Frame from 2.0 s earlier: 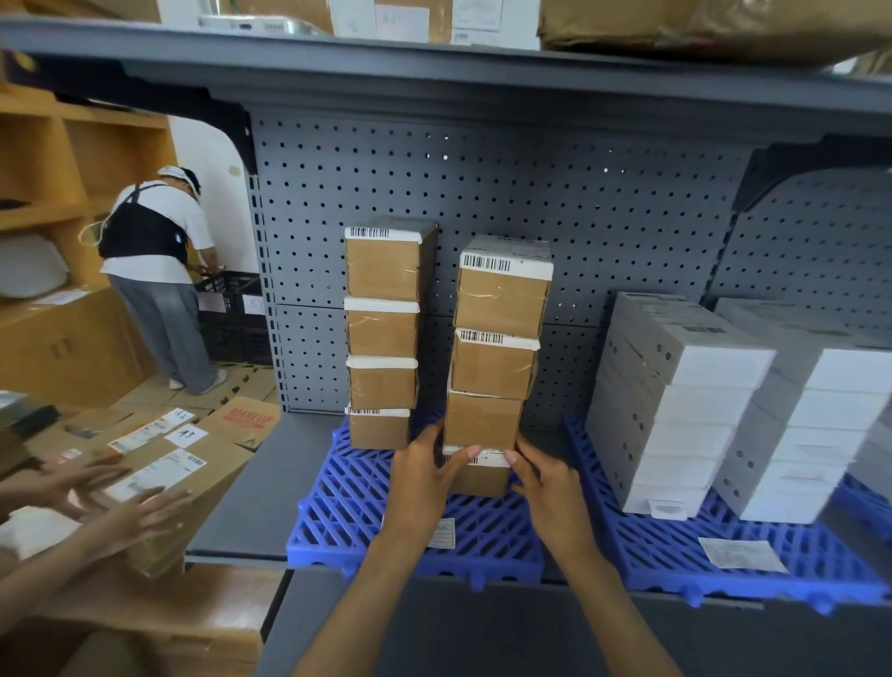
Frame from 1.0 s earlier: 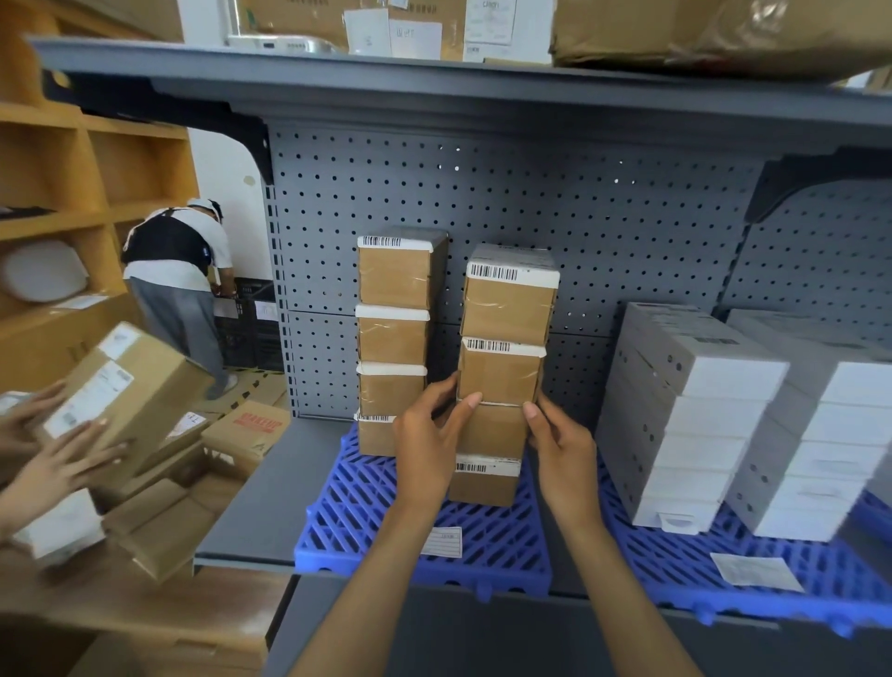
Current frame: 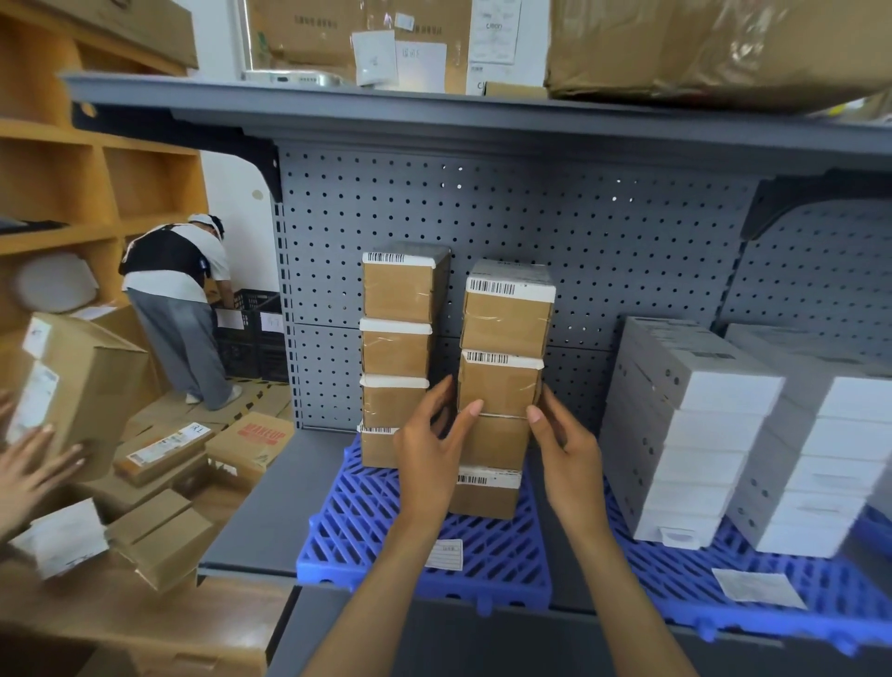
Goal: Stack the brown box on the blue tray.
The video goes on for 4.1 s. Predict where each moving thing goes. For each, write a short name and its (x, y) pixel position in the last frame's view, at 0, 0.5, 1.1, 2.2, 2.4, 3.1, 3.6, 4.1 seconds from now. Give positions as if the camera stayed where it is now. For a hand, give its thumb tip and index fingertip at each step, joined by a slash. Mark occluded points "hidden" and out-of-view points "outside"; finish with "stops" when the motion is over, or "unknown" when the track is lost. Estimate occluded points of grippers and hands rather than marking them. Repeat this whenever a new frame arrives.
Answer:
stack of brown boxes: (397, 359) (397, 359) (397, 359) (397, 359) (397, 359) (388, 374) stops
left hand: (478, 401)/(451, 372) (473, 351)/(461, 333) (474, 356)/(459, 339) (383, 450)/(365, 418) (388, 439)/(372, 417) (365, 443)/(369, 431) (367, 446)/(366, 430) (369, 449)/(364, 435)
right hand: (531, 406)/(536, 377) (540, 360)/(545, 337) (546, 360)/(548, 341) (388, 482)/(421, 442) (379, 455)/(436, 430) (399, 465)/(409, 434) (413, 460)/(418, 448) (416, 462)/(418, 449)

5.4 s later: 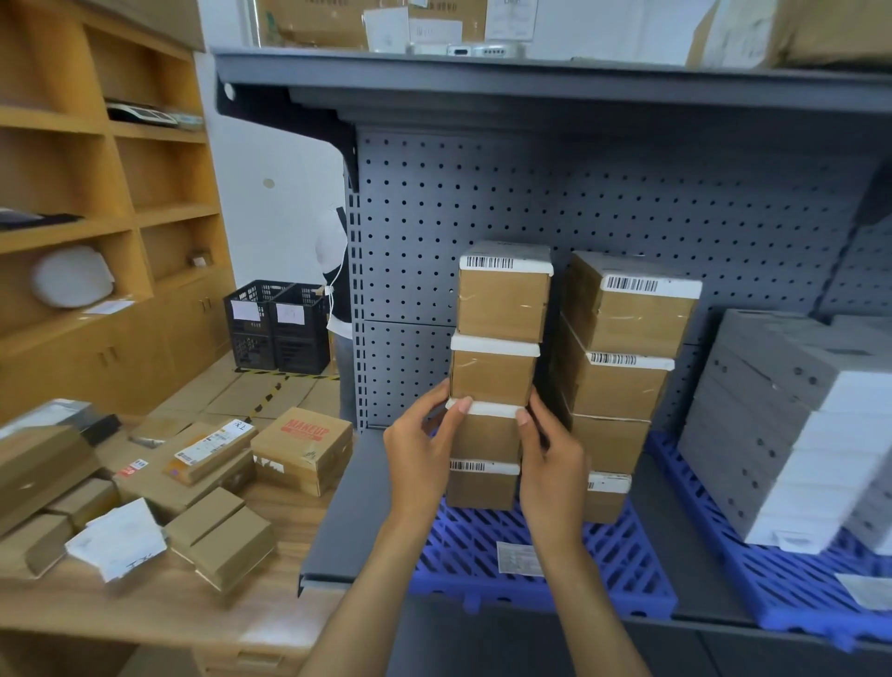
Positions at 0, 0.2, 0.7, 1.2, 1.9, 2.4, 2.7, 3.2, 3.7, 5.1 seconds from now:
left hand: (466, 402)/(456, 381) (467, 403)/(454, 387) (465, 406)/(453, 391) (476, 433)/(455, 403) (481, 440)/(447, 403) (476, 352)/(432, 314) (474, 343)/(452, 309) (474, 344)/(459, 313) (475, 346)/(458, 312) (465, 340)/(443, 321)
right hand: (526, 410)/(532, 382) (527, 412)/(534, 385) (532, 413)/(534, 385) (522, 434)/(525, 408) (524, 435)/(536, 407) (534, 369)/(560, 336) (529, 359)/(545, 321) (524, 357)/(537, 323) (521, 353)/(534, 320) (510, 375)/(545, 333)

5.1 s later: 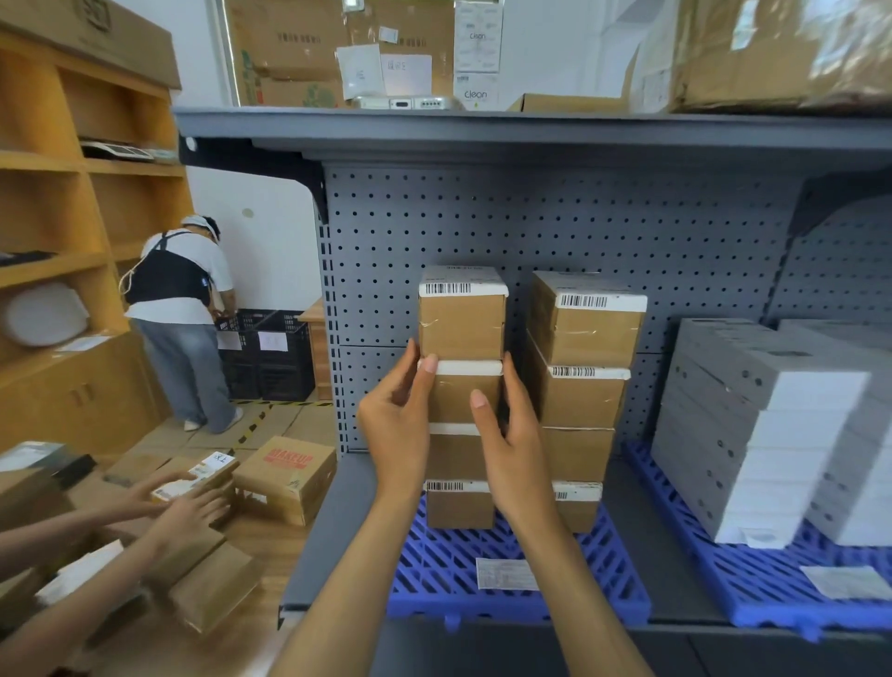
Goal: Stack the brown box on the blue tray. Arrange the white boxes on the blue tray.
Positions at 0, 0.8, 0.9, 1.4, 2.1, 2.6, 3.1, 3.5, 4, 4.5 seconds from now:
left hand: (431, 361)/(411, 344) (453, 465)/(431, 426) (454, 464)/(431, 428) (435, 513)/(422, 485) outside/(737, 633) outside outside outside outside outside
right hand: (475, 392)/(507, 350) (472, 467)/(499, 430) (471, 467)/(499, 429) (503, 509)/(505, 473) outside/(848, 655) outside outside outside outside outside

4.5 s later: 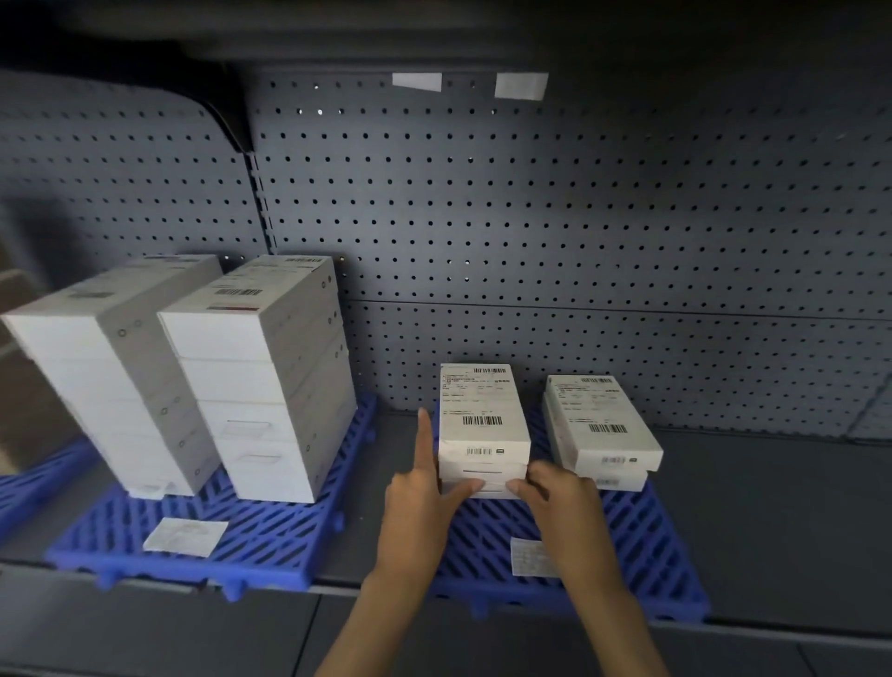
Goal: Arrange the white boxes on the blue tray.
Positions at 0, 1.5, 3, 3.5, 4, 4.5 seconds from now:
left hand: (473, 484)/(417, 410) (461, 469)/(449, 434) (456, 432)/(467, 422) (453, 429)/(405, 402) (649, 469)/(640, 417) (607, 471)/(584, 411)
right hand: (513, 486)/(529, 498) (527, 476)/(523, 450) (522, 449)/(496, 450) (550, 459)/(538, 439) (674, 464)/(666, 439) (633, 481)/(636, 427)

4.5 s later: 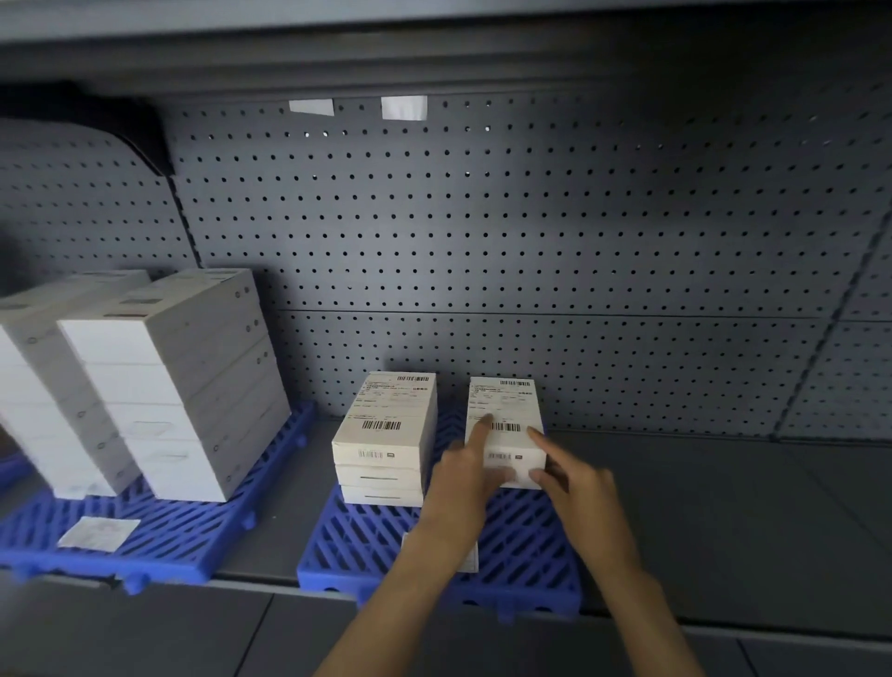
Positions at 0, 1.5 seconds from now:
stack of two small white boxes: (505, 429) (504, 449)
left hand: (508, 468)/(490, 411) (502, 489)/(483, 426)
right hand: (533, 479)/(534, 425) (530, 502)/(529, 451)

